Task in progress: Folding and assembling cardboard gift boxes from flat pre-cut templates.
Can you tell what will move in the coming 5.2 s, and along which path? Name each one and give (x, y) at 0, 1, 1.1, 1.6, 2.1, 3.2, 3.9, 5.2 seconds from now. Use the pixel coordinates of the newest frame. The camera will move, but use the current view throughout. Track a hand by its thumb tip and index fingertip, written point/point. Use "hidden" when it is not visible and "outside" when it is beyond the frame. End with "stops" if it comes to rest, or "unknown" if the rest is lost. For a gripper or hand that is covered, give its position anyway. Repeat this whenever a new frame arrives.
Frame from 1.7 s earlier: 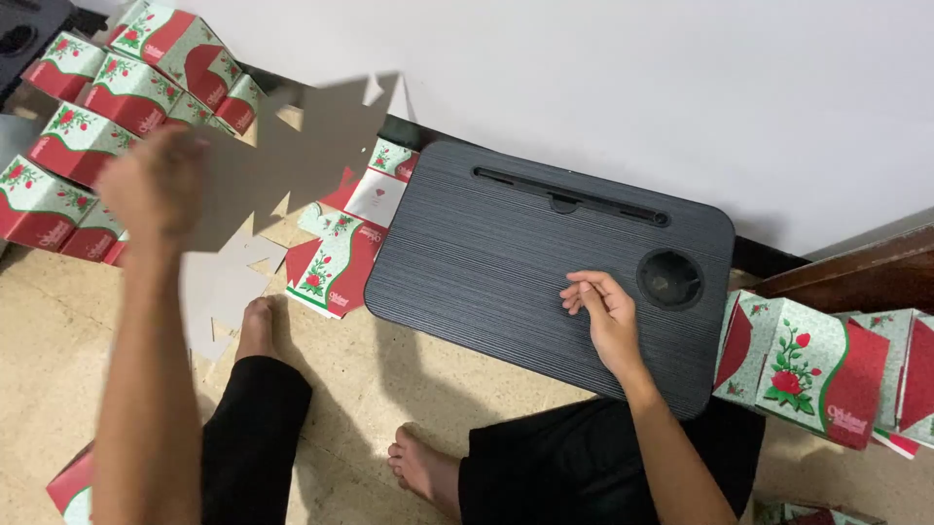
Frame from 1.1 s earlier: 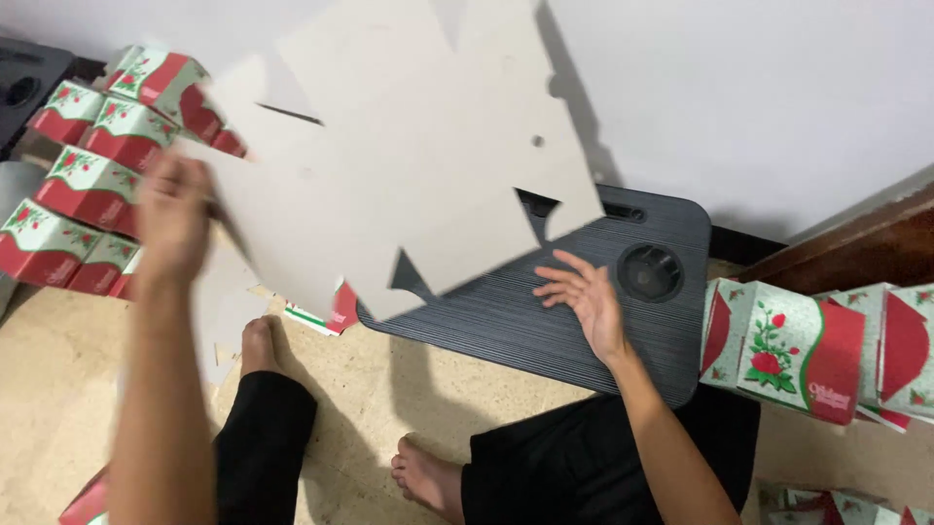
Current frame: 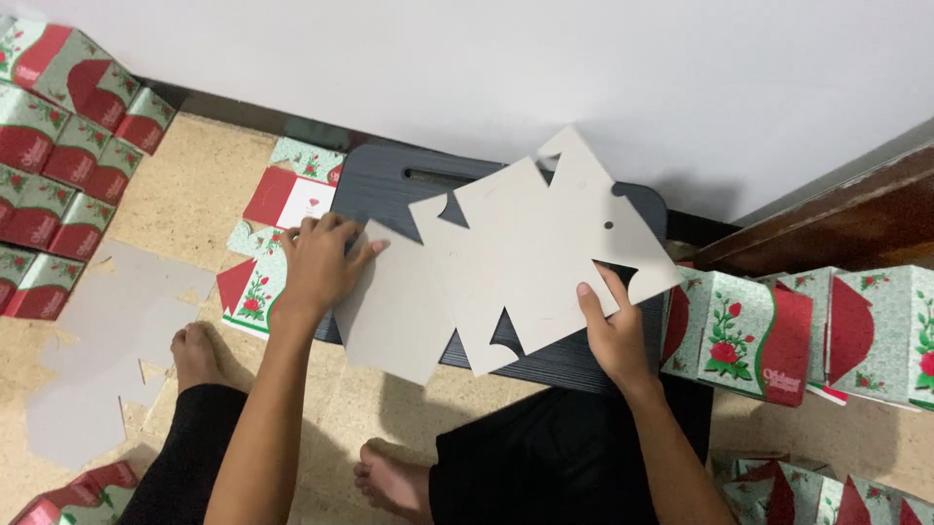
die-cut cardboard gift box template: (493, 260) (470, 308) (477, 306) (470, 291) (467, 305) (469, 337) stops
left hand: (377, 243)/(363, 239) (503, 180)/(504, 173) (495, 183)/(513, 142) (510, 290)/(504, 254) (516, 285)/(503, 247) (412, 260)/(420, 242) (481, 266)/(479, 231) (477, 270)/(487, 234)
right hand: (583, 292)/(586, 271) (490, 225)/(509, 198) (498, 219)/(513, 201) (523, 169)/(550, 160) (503, 182)/(498, 171) (493, 278)/(490, 265) (505, 266)/(488, 244) (521, 260)/(508, 240)

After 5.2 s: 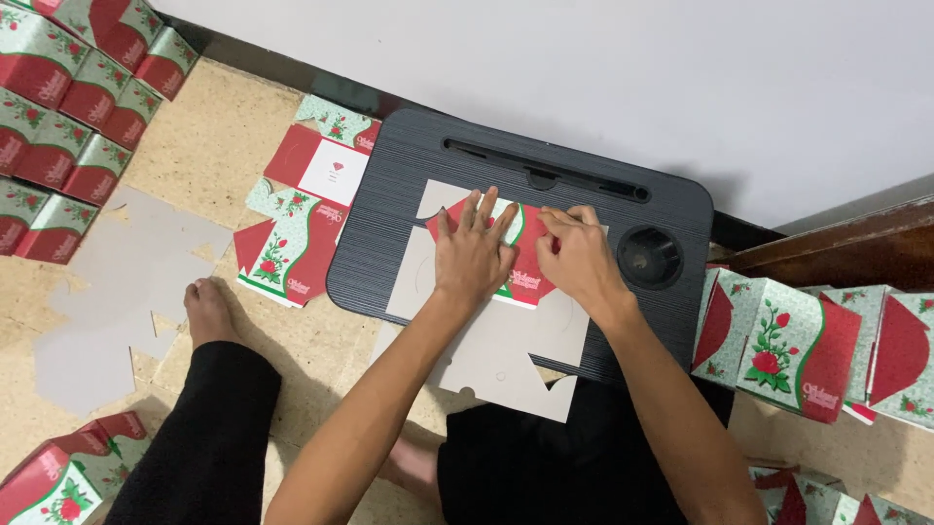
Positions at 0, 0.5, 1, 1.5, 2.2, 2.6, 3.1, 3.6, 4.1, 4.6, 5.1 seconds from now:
die-cut cardboard gift box template: (493, 309) (496, 305) (503, 302) (526, 317) (523, 320) (517, 319) (511, 322) (519, 322) (519, 322) (520, 318) (504, 313)
left hand: (502, 245)/(514, 207) (533, 281)/(529, 203) (511, 192)/(517, 133) (547, 262)/(555, 236) (541, 252)/(554, 231) (522, 232)/(550, 221) (549, 217)/(558, 195) (550, 233)/(556, 197) (554, 228)/(558, 182) (490, 235)/(438, 193) (463, 207)/(437, 195)
right hand: (551, 237)/(537, 216) (544, 294)/(552, 219) (563, 202)/(572, 199) (575, 214)/(579, 203) (569, 238)/(593, 183) (552, 249)/(561, 212) (522, 278)/(538, 237) (541, 287)/(548, 255) (553, 269)/(548, 251) (553, 265)/(561, 241) (489, 269)/(476, 241)

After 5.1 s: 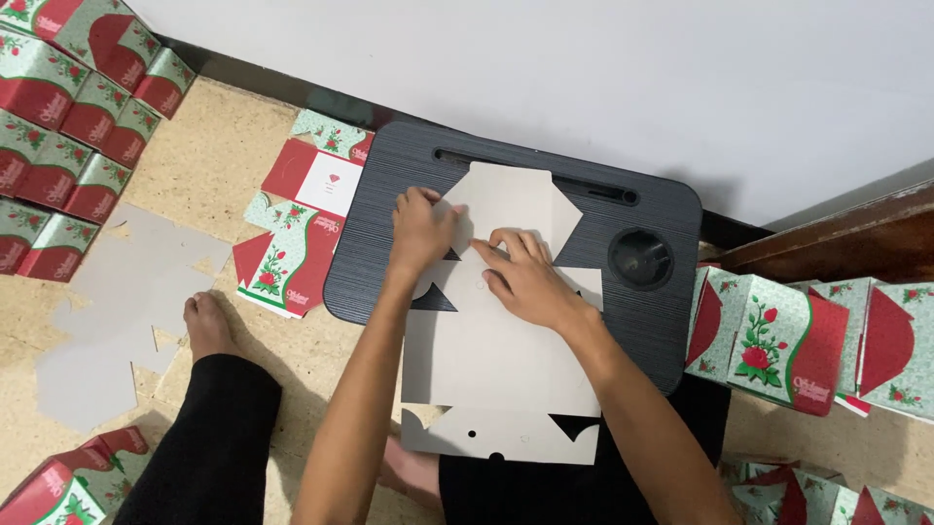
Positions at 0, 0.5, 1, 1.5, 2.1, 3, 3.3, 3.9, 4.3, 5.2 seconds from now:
left hand: (461, 214)/(435, 203) (440, 229)/(454, 194) (456, 226)/(466, 199) (459, 222)/(450, 204) (453, 231)/(439, 185) (491, 198)/(512, 169) (499, 178)/(501, 183) (495, 208)/(496, 204) (492, 219)/(500, 202) (475, 219)/(491, 198)
right hand: (488, 274)/(474, 247) (491, 274)/(469, 246) (494, 271)/(469, 246) (486, 264)/(472, 234) (522, 203)/(515, 171) (528, 195)/(524, 192) (543, 192)/(531, 190) (563, 215)/(541, 214) (545, 211)/(528, 201) (534, 215)/(524, 203)

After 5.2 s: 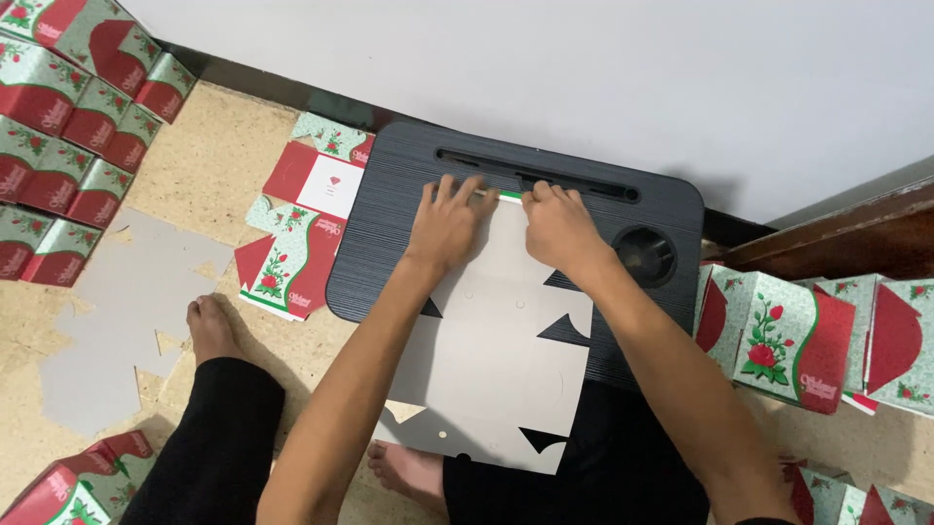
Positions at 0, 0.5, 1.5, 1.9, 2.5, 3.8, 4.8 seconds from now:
die-cut cardboard gift box template: (493, 328) (491, 325) (499, 334) (496, 330) (482, 331) (465, 293) (499, 246)
left hand: (476, 220)/(491, 199) (456, 222)/(436, 215) (463, 243)/(474, 223) (472, 240)/(479, 228) (461, 251)/(478, 240) (460, 222)/(475, 194) (498, 366)/(525, 309)
right hand: (535, 216)/(525, 205) (517, 191)/(509, 185) (496, 262)/(476, 246) (489, 258)/(487, 246) (482, 283)/(459, 264) (583, 277)/(564, 268) (592, 330)/(585, 316)

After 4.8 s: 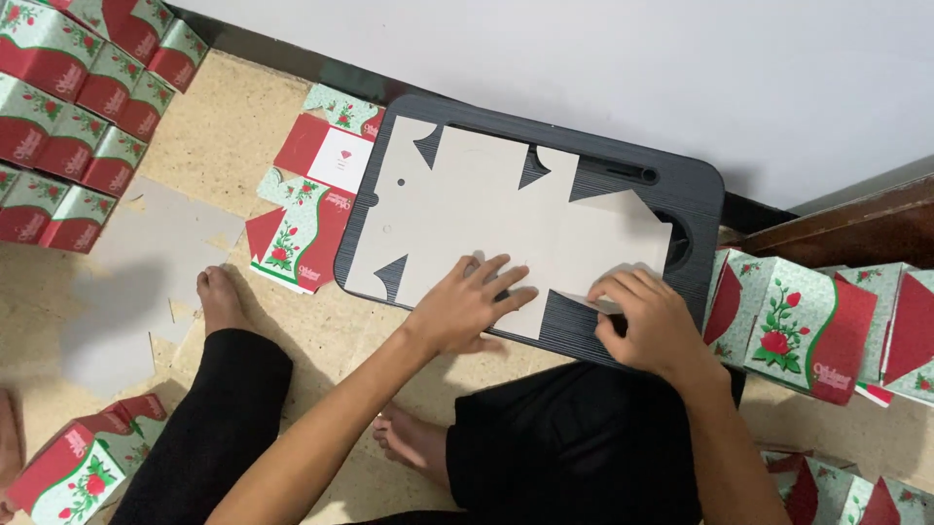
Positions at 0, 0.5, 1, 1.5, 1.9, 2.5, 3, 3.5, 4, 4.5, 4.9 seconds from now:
left hand: (501, 349)/(530, 292) (522, 322)/(522, 283) (518, 305)/(531, 278) (532, 252)/(526, 223) (526, 275)/(533, 232) (525, 282)/(536, 241) (521, 273)/(532, 210) (515, 277)/(521, 256) (512, 228)/(527, 240) (532, 237)/(533, 210) (528, 245)/(536, 194)
right hand: (599, 314)/(592, 300) (529, 341)/(525, 305) (592, 267)/(557, 260) (545, 281)/(561, 273) (545, 277)/(559, 270) (547, 283)/(563, 272) (545, 279)/(565, 269) (558, 182)/(569, 177) (548, 192)/(555, 137) (566, 206)/(535, 168) (567, 242)/(538, 206)

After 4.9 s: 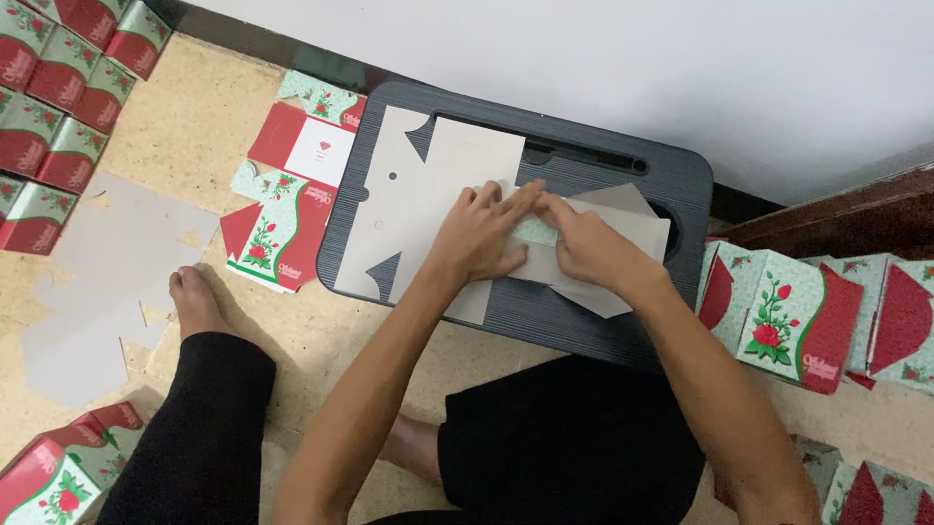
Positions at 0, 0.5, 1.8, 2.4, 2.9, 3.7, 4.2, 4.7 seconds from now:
die-cut cardboard gift box template: (499, 219) (504, 223) (509, 230) (512, 226) (506, 224) (511, 224) (510, 227) (509, 239)
left hand: (525, 245)/(533, 192) (524, 235)/(535, 197) (512, 239)/(500, 192) (486, 198)/(478, 167) (472, 177)/(440, 130) (498, 217)/(489, 194) (503, 223)/(493, 197) (489, 238)/(489, 217)
right hand: (566, 242)/(537, 205) (573, 211)/(555, 202) (488, 160)/(528, 107) (495, 154)/(527, 119) (499, 141)/(533, 115) (511, 164)/(517, 142) (504, 165)/(505, 142) (478, 210)/(491, 190)

